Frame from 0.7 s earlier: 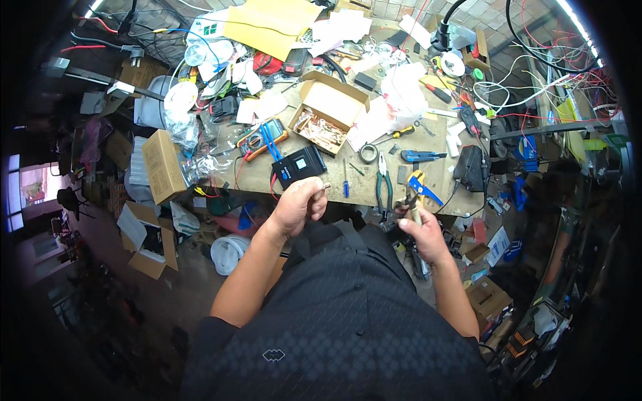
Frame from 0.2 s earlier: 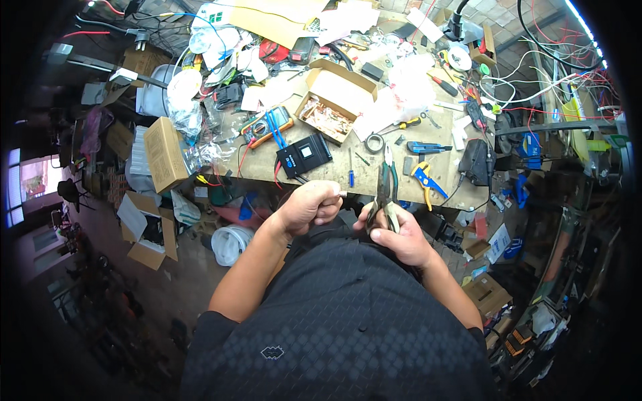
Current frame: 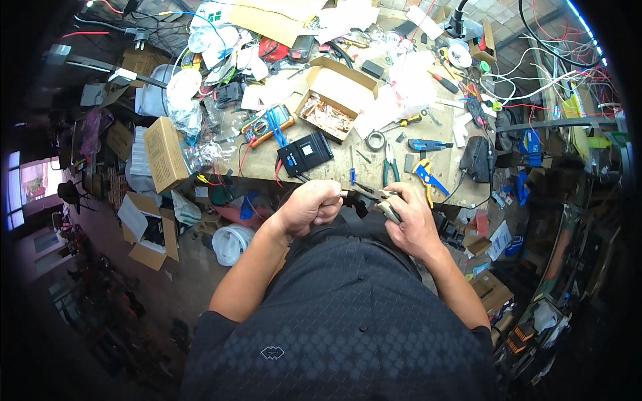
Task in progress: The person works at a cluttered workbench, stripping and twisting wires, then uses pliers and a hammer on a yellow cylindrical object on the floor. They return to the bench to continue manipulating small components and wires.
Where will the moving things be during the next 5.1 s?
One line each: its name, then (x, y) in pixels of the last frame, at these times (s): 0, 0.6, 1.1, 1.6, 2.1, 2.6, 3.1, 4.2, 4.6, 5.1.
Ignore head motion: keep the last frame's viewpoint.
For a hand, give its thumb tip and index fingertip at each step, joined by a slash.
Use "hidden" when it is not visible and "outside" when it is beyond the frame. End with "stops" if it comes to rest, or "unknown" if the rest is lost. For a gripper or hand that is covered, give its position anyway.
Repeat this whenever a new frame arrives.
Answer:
beige-handled needle-nose pliers: (380, 202) (376, 207) (377, 211) (375, 211) (401, 203) (424, 205) (427, 201) (426, 187) (427, 187) (429, 196)
green-handled needle-nose pliers: (390, 163) (390, 163) (390, 163) (390, 163) (390, 163) (389, 164) (383, 188) (393, 193) stops
small copper terminal: (344, 193) (342, 197) (345, 196) (348, 194) (385, 175) (401, 176) (415, 176) (407, 163) (406, 166) (409, 171)
left hand: (338, 191)/(320, 204) (338, 192)/(321, 203) (339, 188)/(330, 204) (340, 182)/(343, 202) (365, 182)/(361, 194) (400, 186)/(378, 176) (377, 216)/(377, 191) (381, 224)/(386, 207) (376, 224)/(380, 207) (376, 222)/(376, 209)
right hand: (391, 221)/(388, 205) (394, 222)/(392, 211) (389, 228)/(390, 209) (383, 227)/(386, 208) (401, 222)/(413, 205) (423, 225)/(438, 210) (425, 216)/(439, 201) (437, 192)/(439, 186) (439, 195)/(441, 189) (434, 211)/(442, 197)

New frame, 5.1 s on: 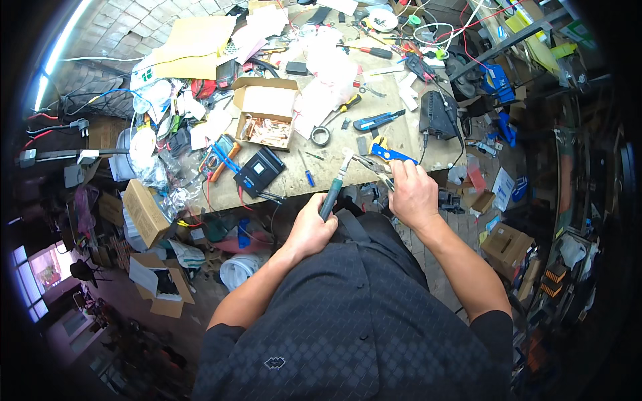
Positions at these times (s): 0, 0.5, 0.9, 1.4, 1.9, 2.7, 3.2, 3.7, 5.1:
beige-handled needle-nose pliers: (382, 173) (379, 181) (377, 176) (368, 171) (368, 172) (373, 195) (377, 192) (379, 200) (377, 217)
green-handled needle-nose pliers: (335, 188) (329, 193) (320, 189) (318, 196) (323, 198) (326, 212) (327, 207) (320, 191) (327, 211)
small copper terminal: (352, 155) (350, 159) (336, 156) (337, 165) (341, 168) (343, 187) (346, 178) (343, 158) (349, 173)
left hand: (335, 217)/(333, 204) (326, 217)/(326, 204) (327, 217)/(328, 208) (322, 221)/(327, 215) (326, 222)/(331, 219) (324, 235)/(325, 235) (324, 231)/(323, 223) (319, 217)/(319, 204) (316, 231)/(317, 213)
right hand: (395, 187)/(396, 170) (389, 199)/(389, 178) (393, 190)/(390, 162) (384, 177)/(378, 158) (383, 176)/(378, 162) (391, 201)/(387, 190) (390, 201)/(388, 184) (390, 223)/(367, 208) (372, 239)/(376, 233)

